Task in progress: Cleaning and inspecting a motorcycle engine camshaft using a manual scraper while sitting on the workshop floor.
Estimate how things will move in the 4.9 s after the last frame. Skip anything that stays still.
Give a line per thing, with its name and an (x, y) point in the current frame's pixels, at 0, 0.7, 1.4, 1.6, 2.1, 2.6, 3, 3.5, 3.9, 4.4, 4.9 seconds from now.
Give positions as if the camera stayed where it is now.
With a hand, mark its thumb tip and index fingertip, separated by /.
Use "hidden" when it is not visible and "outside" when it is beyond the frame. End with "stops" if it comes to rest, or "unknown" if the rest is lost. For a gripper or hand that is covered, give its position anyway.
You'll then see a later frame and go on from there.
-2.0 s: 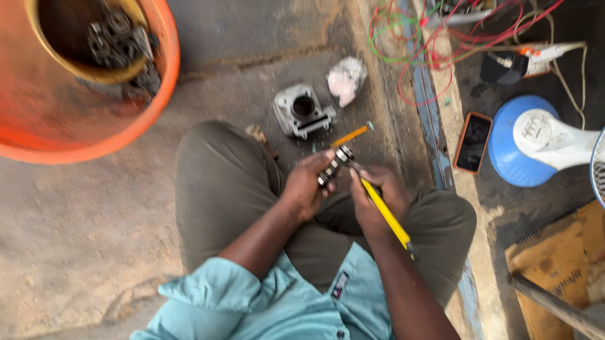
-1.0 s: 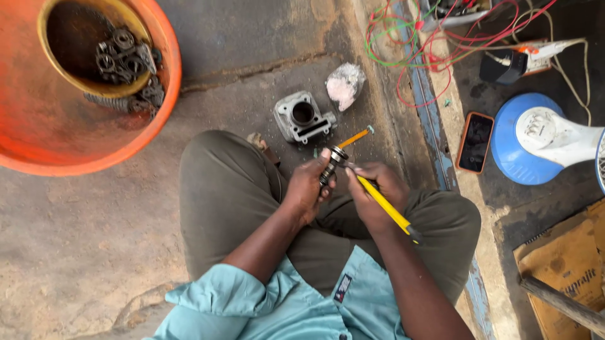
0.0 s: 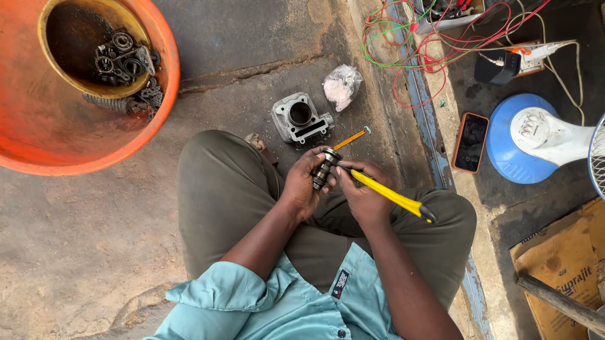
yellow utility knife: (387, 193) (379, 203) (377, 201) (376, 202) (364, 207) (376, 197) (375, 193) (364, 196) (361, 199) (373, 192) (348, 207)
left hand: (319, 155)/(330, 149) (304, 143)/(334, 146) (301, 141)/(329, 148) (299, 142)/(330, 148) (293, 142)/(327, 147) (293, 140)/(329, 147) (291, 140)/(327, 147) (285, 138)/(326, 145) (290, 139)/(327, 150) stops
right hand: (342, 170)/(345, 163) (337, 173)/(343, 171) (334, 174)/(341, 173) (333, 174)/(339, 172) (332, 172)/(338, 173) (332, 169)/(336, 168) (331, 168)/(337, 166) (332, 169)/(337, 165) (332, 169)/(337, 165) (329, 167)/(335, 166) (329, 172)/(335, 170)

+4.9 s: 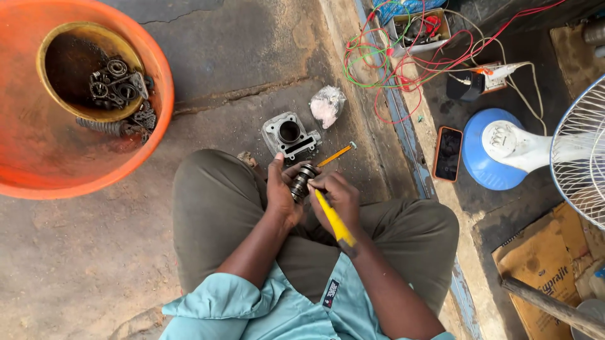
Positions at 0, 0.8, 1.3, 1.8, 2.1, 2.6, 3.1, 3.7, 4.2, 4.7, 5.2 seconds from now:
yellow utility knife: (333, 218) (344, 215) (354, 208) (354, 205) (357, 210) (344, 207) (346, 200) (348, 193) (348, 195) (358, 186) (351, 194)
left hand: (277, 156)/(310, 164) (277, 157)/(312, 164) (273, 157)/(311, 163) (273, 153)/(311, 161) (299, 162)/(312, 162) (300, 164)/(311, 164) (302, 164)/(311, 160) (302, 164)/(307, 161) (275, 160)/(303, 163) (285, 155)/(309, 162) (297, 159)/(307, 163)

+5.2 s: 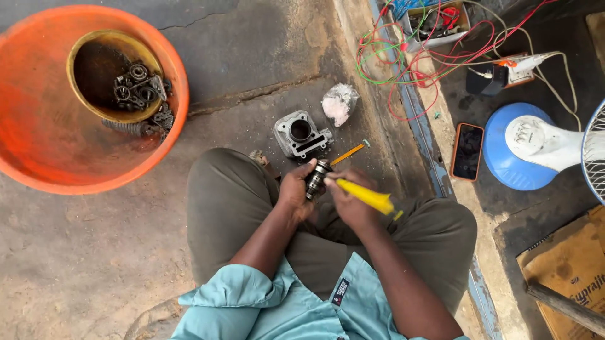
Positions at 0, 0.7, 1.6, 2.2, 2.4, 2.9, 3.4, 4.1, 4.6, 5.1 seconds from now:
yellow utility knife: (364, 195) (370, 209) (358, 204) (379, 192) (374, 196) (370, 191) (367, 176) (316, 178) (321, 179) (320, 181)
left hand: (312, 159)/(321, 163) (316, 158)/(326, 161) (319, 159)/(330, 164) (290, 150)/(328, 160) (291, 150)/(328, 161) (292, 150)/(329, 163) (290, 150)/(322, 159) (294, 154)/(320, 160) stops
right hand: (329, 181)/(335, 177) (328, 185)/(332, 184) (324, 186)/(330, 183) (328, 185)/(334, 182) (327, 186)/(332, 183) (326, 187)/(332, 183) (342, 189)/(339, 188) (444, 179)/(478, 163) (431, 189)/(468, 169) (433, 188)/(478, 168)

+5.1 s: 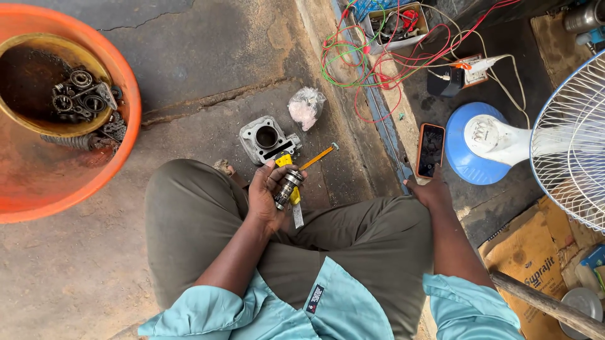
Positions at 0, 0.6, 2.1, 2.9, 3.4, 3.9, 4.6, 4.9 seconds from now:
yellow utility knife: (292, 187) (292, 187) (292, 188) (293, 187) (293, 187) (293, 186) (287, 178) (293, 175)
right hand: (403, 183)/(443, 162) (405, 182)/(442, 164) (405, 183)/(436, 166) (405, 182)/(438, 166) (404, 183)/(436, 165) (406, 180)/(442, 163) (299, 195)/(292, 187) (293, 208)/(290, 209)

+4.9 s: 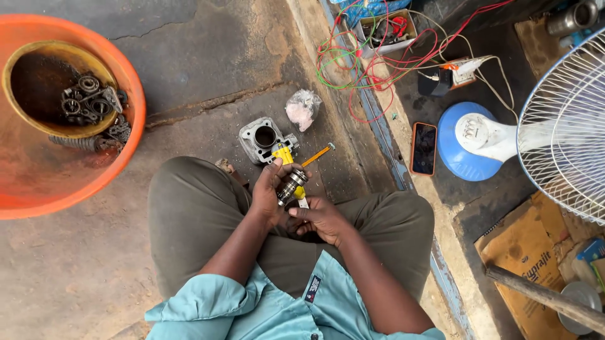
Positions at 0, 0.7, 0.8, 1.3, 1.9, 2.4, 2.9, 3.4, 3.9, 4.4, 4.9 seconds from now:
yellow utility knife: (293, 178) (381, 179) (373, 170) (363, 184) (357, 212) (357, 213) (346, 220) (345, 218) (342, 211) (349, 205) (346, 202)
left hand: (276, 160)/(299, 168) (264, 157)/(294, 160) (266, 158)/(296, 162) (287, 169)/(300, 162) (287, 163)/(299, 161) (288, 164)/(300, 163) (262, 154)/(302, 162) (259, 157)/(301, 163) (265, 159)/(299, 165) (264, 157)/(304, 164) (260, 157)/(305, 163)
right hand: (294, 210)/(290, 211) (349, 178)/(345, 172) (331, 183)/(330, 175) (308, 190)/(310, 180) (305, 190)/(310, 188) (309, 190)/(313, 188) (298, 199)/(302, 196) (294, 202)/(297, 199) (297, 196)/(302, 194) (298, 194)/(304, 190) (292, 199)/(298, 196)

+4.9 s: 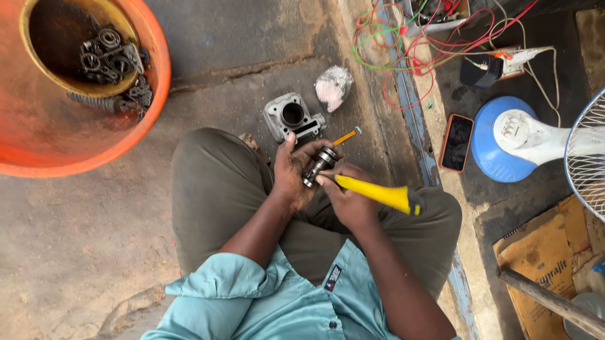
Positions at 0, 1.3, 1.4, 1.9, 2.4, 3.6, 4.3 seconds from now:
yellow utility knife: (372, 191) (369, 197) (357, 210) (364, 192) (353, 200) (366, 196) (383, 183)
left hand: (286, 134)/(331, 145) (281, 132)/(322, 140) (291, 136)/(322, 142) (289, 135)/(322, 144) (290, 137)/(319, 148) (317, 153)/(318, 145) (302, 140)/(326, 143)
right hand: (315, 182)/(321, 179) (317, 183)/(318, 177) (319, 180)/(320, 174) (315, 183)/(318, 177) (319, 179)/(319, 174) (322, 180)/(325, 176) (347, 184)/(348, 176)

